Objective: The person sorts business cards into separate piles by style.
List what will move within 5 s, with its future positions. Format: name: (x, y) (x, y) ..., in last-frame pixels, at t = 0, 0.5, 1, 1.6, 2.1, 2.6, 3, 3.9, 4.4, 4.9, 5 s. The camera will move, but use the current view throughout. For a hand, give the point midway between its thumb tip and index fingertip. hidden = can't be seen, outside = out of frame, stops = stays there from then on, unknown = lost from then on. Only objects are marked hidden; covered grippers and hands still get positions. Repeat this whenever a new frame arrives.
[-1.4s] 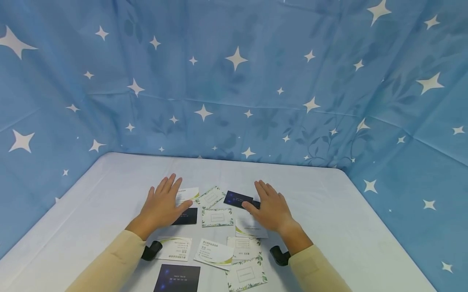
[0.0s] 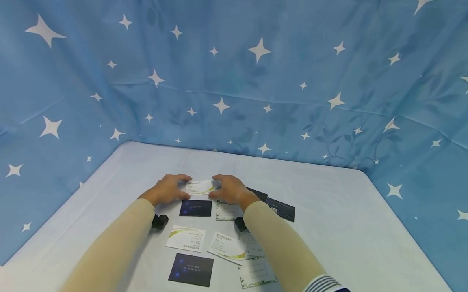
white business card with yellow swoosh: (200, 187) (198, 189) (197, 188) (196, 188) (195, 189) (195, 189) (195, 190) (196, 184) (194, 176) (193, 172) (193, 172)
left hand: (194, 188) (195, 188) (193, 188) (190, 187) (192, 189) (191, 189) (191, 189) (190, 183) (189, 174) (187, 171) (188, 171)
right hand: (213, 186) (212, 186) (210, 188) (210, 189) (209, 189) (209, 189) (208, 190) (207, 184) (205, 177) (205, 173) (205, 172)

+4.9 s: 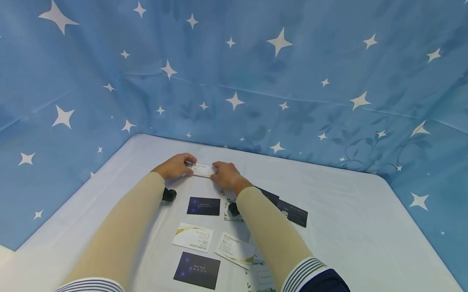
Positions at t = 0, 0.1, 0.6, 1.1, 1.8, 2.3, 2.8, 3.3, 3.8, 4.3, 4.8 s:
white business card with yellow swoosh: (193, 237) (193, 237) (193, 237) (193, 237) (193, 237) (194, 237) (194, 235) (196, 231) (197, 230) (196, 230) (198, 226)
left hand: (197, 168) (197, 167) (197, 165) (198, 174) (193, 220) (189, 235) (190, 234) (189, 235) (190, 234) (189, 234) (190, 230)
right hand: (215, 170) (215, 170) (215, 168) (214, 179) (208, 225) (208, 238) (207, 241) (209, 236) (210, 235) (212, 232) (212, 226)

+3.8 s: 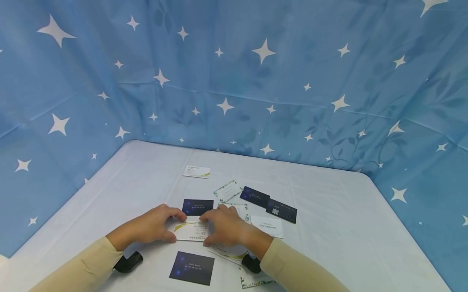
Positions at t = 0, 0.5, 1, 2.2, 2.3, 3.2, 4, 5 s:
white business card with yellow swoosh: (191, 230) (191, 230) (192, 226) (196, 174) stops
left hand: (184, 233) (183, 233) (184, 229) (189, 173) (189, 171) (188, 169) (191, 169) (219, 220)
right hand: (204, 233) (205, 230) (206, 224) (209, 175) (209, 173) (208, 171) (213, 176) (239, 242)

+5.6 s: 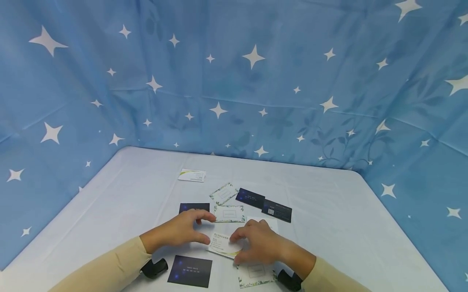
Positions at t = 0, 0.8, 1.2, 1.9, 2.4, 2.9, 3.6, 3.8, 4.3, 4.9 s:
white business card with yellow swoosh: (226, 247) (222, 236) (222, 236) (224, 236) (221, 224) (204, 191) (192, 172) stops
left hand: (217, 233) (214, 236) (213, 236) (214, 235) (213, 223) (196, 187) (187, 170) (185, 170) (185, 171) (184, 166)
right hand: (234, 254) (235, 241) (235, 240) (234, 241) (233, 226) (217, 192) (204, 172) (203, 173) (203, 173) (206, 169)

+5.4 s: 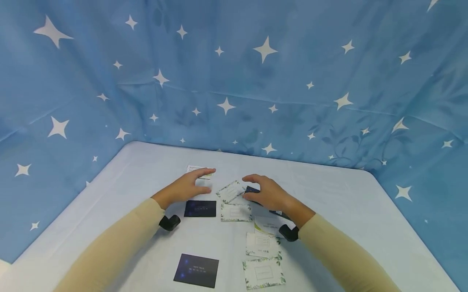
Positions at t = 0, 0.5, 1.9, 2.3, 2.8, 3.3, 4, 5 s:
white business card with yellow swoosh: (269, 225) (269, 225) (267, 217) (254, 205) (224, 183) (206, 174) (199, 172) (199, 171)
left hand: (216, 180) (249, 210) (260, 217) (245, 203) (217, 181) (199, 171) (192, 169) (191, 170)
right hand: (245, 187) (276, 220) (281, 219) (269, 205) (238, 182) (219, 173) (212, 171) (213, 173)

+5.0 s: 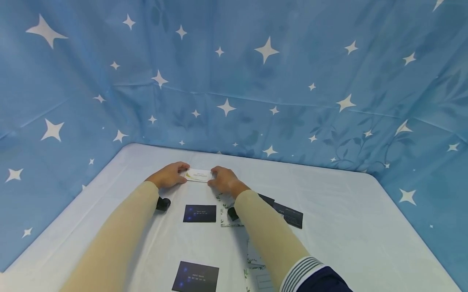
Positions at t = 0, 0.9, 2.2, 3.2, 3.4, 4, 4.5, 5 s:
white business card with green leaf border: (232, 195) (232, 195) (231, 194) (229, 191) (229, 189) (227, 181) stops
left hand: (191, 173) (229, 187) (234, 199) (225, 193) (226, 189) (223, 180) (222, 178) (228, 188)
right hand: (213, 176) (245, 184) (238, 191) (239, 190) (239, 187) (236, 180) (237, 180) (241, 187)

